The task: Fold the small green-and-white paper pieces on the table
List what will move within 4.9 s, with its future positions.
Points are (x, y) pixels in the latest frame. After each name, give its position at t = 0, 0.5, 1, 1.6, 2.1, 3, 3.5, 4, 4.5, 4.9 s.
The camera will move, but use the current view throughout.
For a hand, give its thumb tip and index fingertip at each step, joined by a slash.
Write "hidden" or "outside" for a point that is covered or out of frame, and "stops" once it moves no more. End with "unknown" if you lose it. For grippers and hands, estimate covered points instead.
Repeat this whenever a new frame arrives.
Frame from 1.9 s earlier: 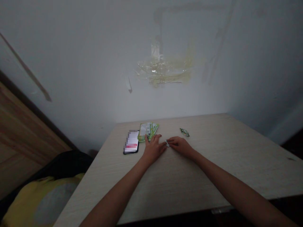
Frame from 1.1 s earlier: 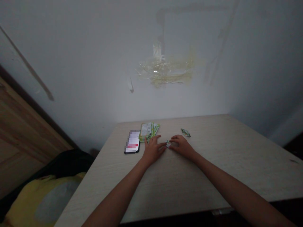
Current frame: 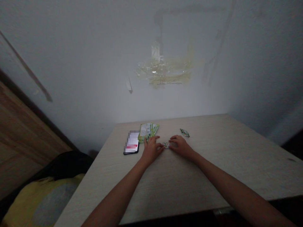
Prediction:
left hand: (163, 148)/(164, 147) (164, 148)/(163, 148) (164, 148)/(163, 146) (163, 145)/(163, 146) (165, 145)/(165, 144) (164, 145)/(164, 145) (163, 144)/(163, 144) (160, 142)/(160, 142) (158, 141)/(158, 141) (157, 140)/(157, 141)
right hand: (170, 146)/(168, 142) (169, 147)/(168, 143) (169, 147)/(167, 143) (169, 144)/(168, 143) (169, 144)/(169, 144) (169, 145)/(168, 145) (170, 142)/(169, 142) (172, 140)/(172, 140) stops

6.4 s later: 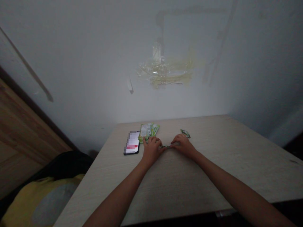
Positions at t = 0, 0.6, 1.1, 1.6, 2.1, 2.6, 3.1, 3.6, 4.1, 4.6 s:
right hand: (170, 147)/(172, 144) (170, 146)/(173, 144) (171, 145)/(172, 143) (170, 147)/(169, 146) (170, 148)/(169, 148) stops

